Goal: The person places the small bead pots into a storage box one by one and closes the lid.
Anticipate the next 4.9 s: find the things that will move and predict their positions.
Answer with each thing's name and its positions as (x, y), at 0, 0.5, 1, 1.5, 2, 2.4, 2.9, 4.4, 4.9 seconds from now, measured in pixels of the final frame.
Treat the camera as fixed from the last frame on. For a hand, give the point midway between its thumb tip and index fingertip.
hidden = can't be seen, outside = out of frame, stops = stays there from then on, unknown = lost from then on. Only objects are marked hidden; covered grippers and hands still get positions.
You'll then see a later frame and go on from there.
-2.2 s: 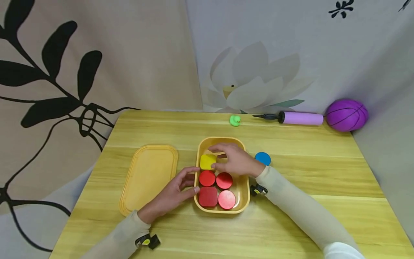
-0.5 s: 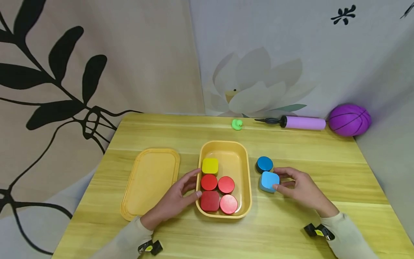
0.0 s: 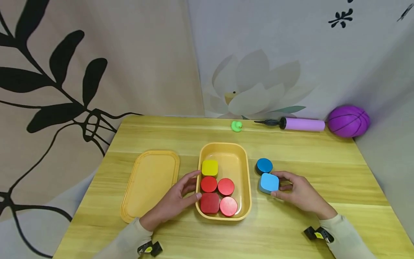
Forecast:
light blue square bead pot: (269, 183) (272, 183) (269, 174) (256, 165) (236, 161) (228, 162) (226, 167) stops
right hand: (267, 183) (268, 183) (267, 174) (253, 165) (234, 161) (225, 164) (223, 169) (243, 150) (258, 155)

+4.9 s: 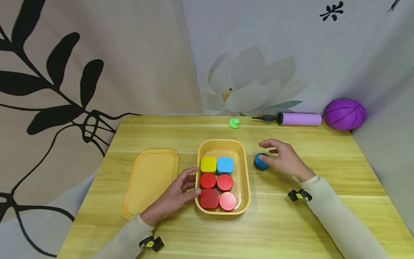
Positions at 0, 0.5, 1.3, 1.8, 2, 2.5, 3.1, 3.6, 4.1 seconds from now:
dark blue round bead pot: (261, 162) (261, 162) (259, 155) (250, 147) (241, 146) (224, 145) (218, 149) (216, 152) (216, 152)
right hand: (255, 151) (257, 162) (255, 156) (246, 148) (236, 147) (219, 147) (214, 151) stops

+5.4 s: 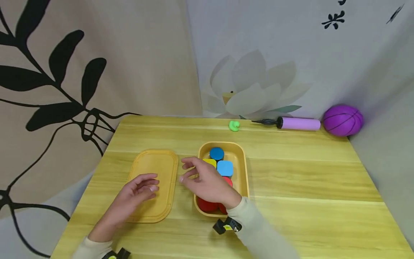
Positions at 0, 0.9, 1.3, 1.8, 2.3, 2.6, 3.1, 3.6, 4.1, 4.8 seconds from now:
yellow storage box lid: (151, 184) (150, 185) (150, 186) (142, 189) (136, 187) (144, 184) (170, 181) (202, 163) (221, 141) (223, 151)
left hand: (152, 181) (121, 184) (121, 186) (117, 191) (106, 190) (113, 188) (137, 179) (169, 162) (183, 154) (186, 138)
right hand: (175, 170) (162, 187) (166, 185) (165, 185) (162, 185) (169, 179) (198, 167) (227, 150) (245, 143) (248, 150)

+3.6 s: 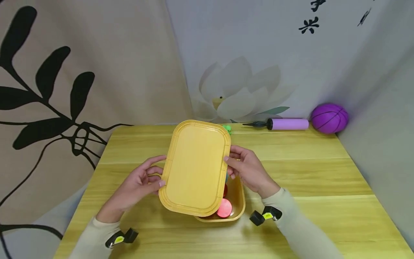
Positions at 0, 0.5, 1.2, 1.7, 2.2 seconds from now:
yellow storage box lid: (195, 168) (212, 145) (215, 154) (214, 166) (214, 176)
left hand: (162, 170) (175, 161) (178, 144) (181, 148) (185, 157)
right hand: (219, 153) (235, 145) (239, 152) (240, 167) (236, 173)

